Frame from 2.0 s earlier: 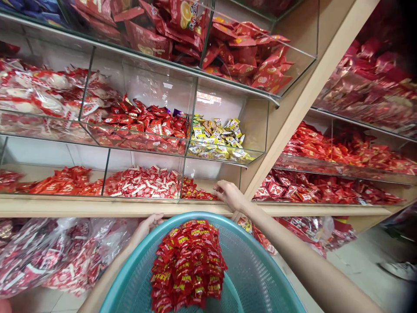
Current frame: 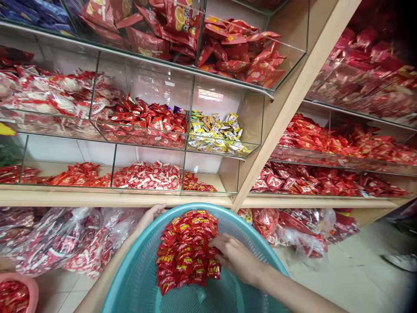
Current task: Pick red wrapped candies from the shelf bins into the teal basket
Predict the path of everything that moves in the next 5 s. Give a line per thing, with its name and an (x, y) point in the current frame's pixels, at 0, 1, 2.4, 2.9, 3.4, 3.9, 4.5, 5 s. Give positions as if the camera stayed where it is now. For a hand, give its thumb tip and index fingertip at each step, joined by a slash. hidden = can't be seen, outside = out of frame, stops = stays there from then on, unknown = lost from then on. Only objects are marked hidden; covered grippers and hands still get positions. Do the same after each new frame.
teal plastic basket: (197, 270) (199, 252) (198, 275) (197, 278) (198, 278) (202, 267) (203, 270) (204, 278)
red wrapped candy: hidden (211, 187) (216, 232) (209, 243) (202, 246) hidden hidden hidden
red wrapped candy: hidden hidden hidden hidden hidden hidden (203, 186) (198, 235)
right hand: (217, 254)/(211, 252) (211, 192)/(215, 191) (225, 227)/(219, 222) (212, 250)/(210, 240) (203, 252)/(201, 244) (210, 196)/(207, 194) (204, 190)/(204, 186) (204, 240)/(198, 234)

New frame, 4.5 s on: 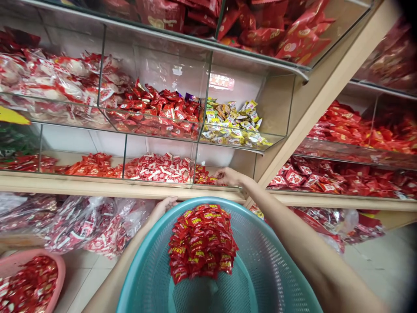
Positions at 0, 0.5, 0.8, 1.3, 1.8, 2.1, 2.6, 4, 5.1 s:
teal plastic basket: (215, 265) (216, 273) (212, 274) (212, 269) (209, 249) (209, 239) (210, 245) (211, 264) (215, 271)
red wrapped candy: (214, 179) (210, 231) (194, 245) (190, 246) hidden hidden hidden hidden hidden
red wrapped candy: hidden hidden hidden hidden hidden (222, 181) (223, 179) (215, 234) hidden
red wrapped candy: hidden hidden hidden hidden hidden hidden hidden (224, 182) (226, 172)
right hand: (216, 183)/(215, 180) (217, 237)/(211, 229) (199, 254)/(197, 246) (195, 250)/(196, 247) (208, 198)/(210, 197) (221, 175)/(221, 178) (224, 171)/(224, 175) (215, 236)/(212, 235) (224, 175)/(229, 174)

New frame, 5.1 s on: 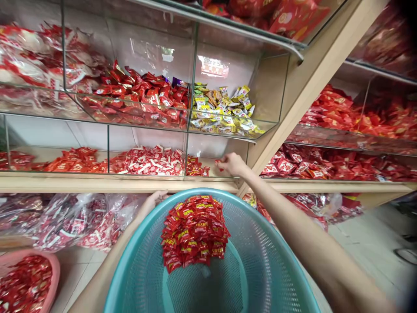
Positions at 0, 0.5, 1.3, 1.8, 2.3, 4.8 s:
teal plastic basket: (208, 259) (208, 268) (206, 262) (207, 247) (206, 243) (197, 227)
red wrapped candy: (218, 163) (219, 229) (217, 227) hidden hidden hidden
right hand: (217, 166)/(222, 165) (223, 237)/(221, 234) (219, 234)/(221, 236) (215, 166)/(205, 165) (215, 174)/(213, 171) (184, 160)/(182, 156)

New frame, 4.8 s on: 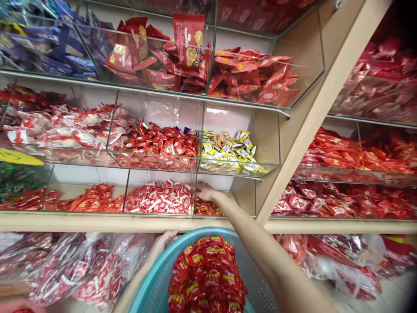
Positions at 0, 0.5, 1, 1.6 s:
teal plastic basket: (210, 280) (222, 291) (214, 290) outside
red wrapped candy: hidden hidden (204, 196) (226, 278)
right hand: (194, 196)/(192, 191) (208, 195)/(206, 196) (205, 195)/(205, 196) (232, 285)/(225, 285)

